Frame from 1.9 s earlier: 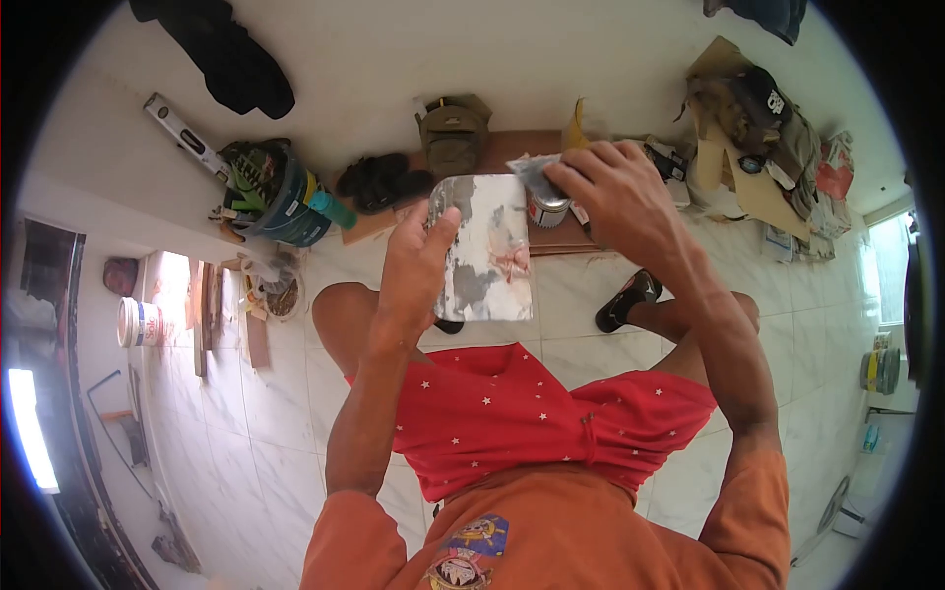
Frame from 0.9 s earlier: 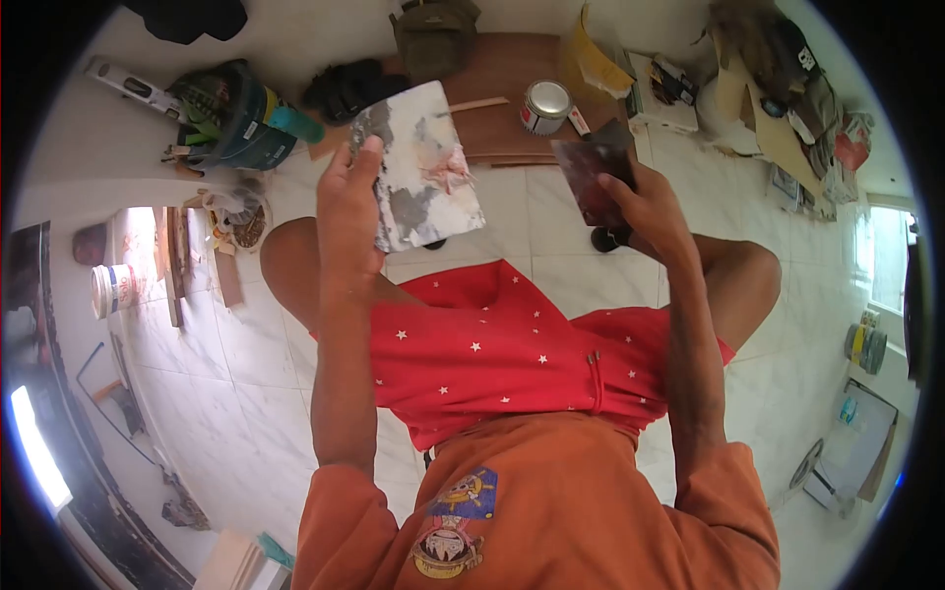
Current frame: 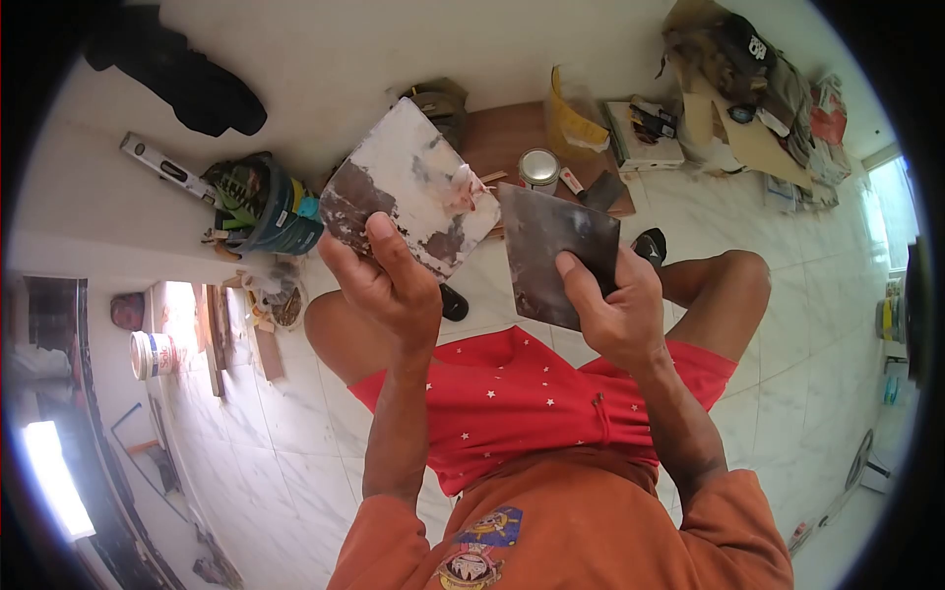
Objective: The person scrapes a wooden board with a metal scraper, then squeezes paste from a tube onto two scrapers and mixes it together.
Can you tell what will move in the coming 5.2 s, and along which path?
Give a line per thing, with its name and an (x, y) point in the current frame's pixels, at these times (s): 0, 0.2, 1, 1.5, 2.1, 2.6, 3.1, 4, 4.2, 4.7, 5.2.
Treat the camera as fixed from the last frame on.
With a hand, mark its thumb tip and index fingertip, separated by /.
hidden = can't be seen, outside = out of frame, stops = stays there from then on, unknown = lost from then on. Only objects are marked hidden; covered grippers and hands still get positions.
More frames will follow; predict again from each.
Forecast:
metal scraper with white and gray dried filler patches: (411, 189) (413, 189) (393, 183) (364, 197) (394, 228) (393, 218) (323, 221) (349, 198) (393, 201) (432, 210) (367, 226)
dark metal scraper with black grip: (558, 257) (568, 248) (542, 270) (552, 269) (568, 279) (568, 272) (489, 238) (473, 250) (483, 238) (503, 240) (513, 188)
left hand: (373, 222)/(361, 208) (378, 222)/(367, 210) (357, 211)/(352, 206) (333, 220)/(330, 227) (348, 221)/(355, 212) (352, 217)/(364, 207) (289, 228)/(297, 221) (332, 234)/(305, 231) (380, 237)/(372, 229) (432, 250)/(397, 239) (345, 240)/(339, 235)
right hand: (565, 261)/(558, 238) (573, 244)/(564, 222) (551, 275)/(542, 252) (563, 267)/(554, 243) (570, 251)/(560, 250) (564, 258)/(570, 253) (485, 213)/(487, 228) (482, 255)/(479, 242) (489, 245)/(484, 221) (507, 242)/(497, 220) (533, 189)/(515, 167)

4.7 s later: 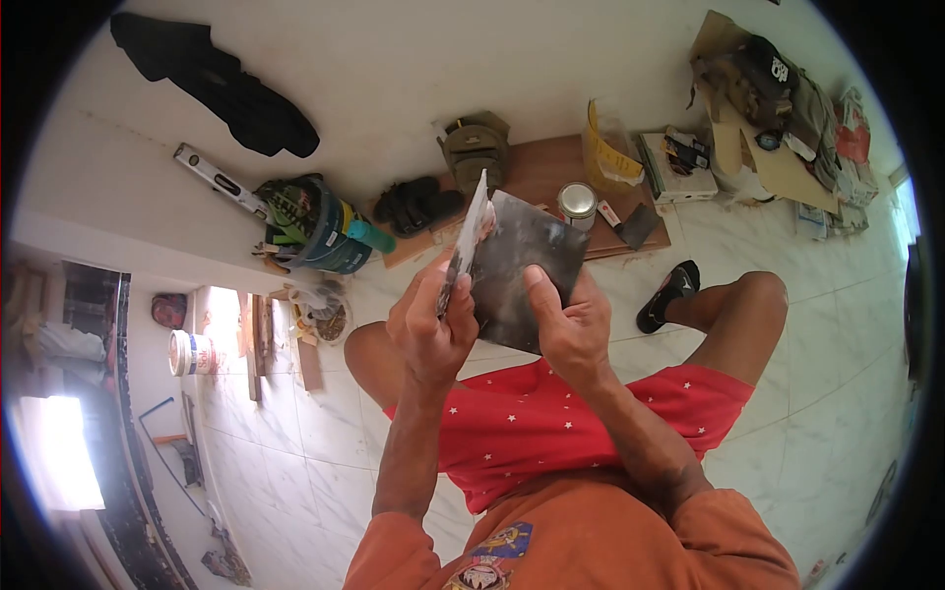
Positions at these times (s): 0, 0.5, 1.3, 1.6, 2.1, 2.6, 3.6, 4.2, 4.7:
metal scraper with white and gray dried filler patches: (465, 243) (411, 254) (254, 414) outside outside outside outside outside outside
dark metal scraper with black grip: (527, 271) (535, 226) (339, 311) (308, 541) outside outside outside outside outside
left hand: (465, 277)/(435, 267) (391, 265)/(386, 260) (225, 432)/(225, 412) outside outside outside outside outside outside
right hand: (530, 273)/(523, 253) (551, 227)/(538, 207) (360, 304)/(323, 309) (309, 541)/(308, 533) outside outside outside outside outside

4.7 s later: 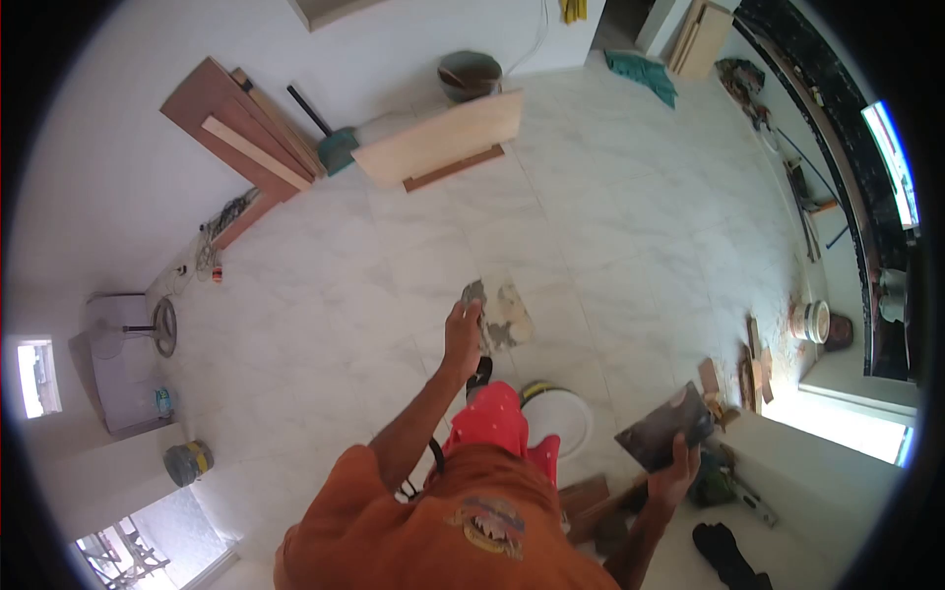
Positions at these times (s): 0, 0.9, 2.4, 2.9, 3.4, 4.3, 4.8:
metal scraper with white and gray dried filler patches: (498, 313) (453, 195) (521, 105) (610, 10) outside outside outside
dark metal scraper with black grip: (666, 428) (667, 307) (630, 156) (660, 88) (583, 14) outside outside
left hand: (475, 299)/(481, 300) (428, 185)/(438, 185) (503, 79)/(511, 80) (602, 9)/(585, 5) outside outside outside
right hand: (681, 435)/(681, 416) (685, 311)/(687, 298) (649, 193)/(629, 138) (664, 88)/(662, 95) (590, 12)/(587, 15) outside (599, 6)/outside

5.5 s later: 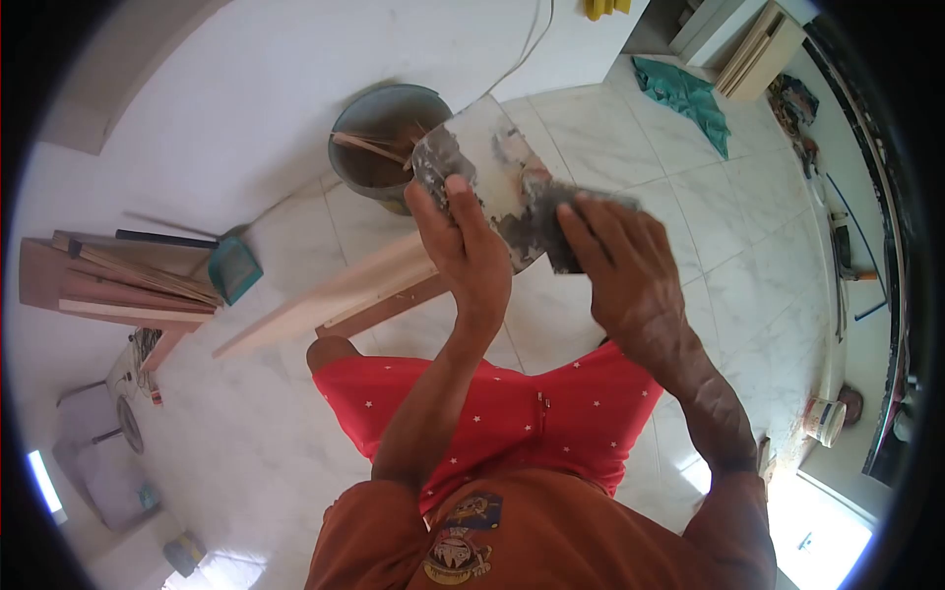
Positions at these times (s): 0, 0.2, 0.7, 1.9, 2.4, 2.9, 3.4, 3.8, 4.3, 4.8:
metal scraper with white and gray dried filler patches: (484, 181) (447, 233) (430, 354) (427, 312) (439, 310) (434, 295) (469, 298) (473, 292) (458, 302) (480, 294)
dark metal scraper with black grip: (582, 226) (546, 289) (548, 424) (576, 408) (561, 408) (568, 383) (591, 353) (586, 343) (587, 340) (593, 338)
left hand: (448, 179)/(449, 170) (411, 240)/(420, 227) (388, 376)/(394, 342) (370, 394)/(358, 318) (387, 387)/(379, 317) (402, 359)/(404, 307) (408, 291)/(433, 281) (419, 282)/(440, 268) (418, 320)/(418, 296) (440, 290)/(446, 265)
right hand: (599, 261)/(578, 213) (571, 312)/(552, 270) (556, 440)/(541, 419) (591, 425)/(571, 427) (561, 424)/(573, 422) (583, 400)/(558, 396) (629, 378)/(591, 359) (628, 368)/(590, 348) (623, 366)/(601, 337) (655, 361)/(615, 344)

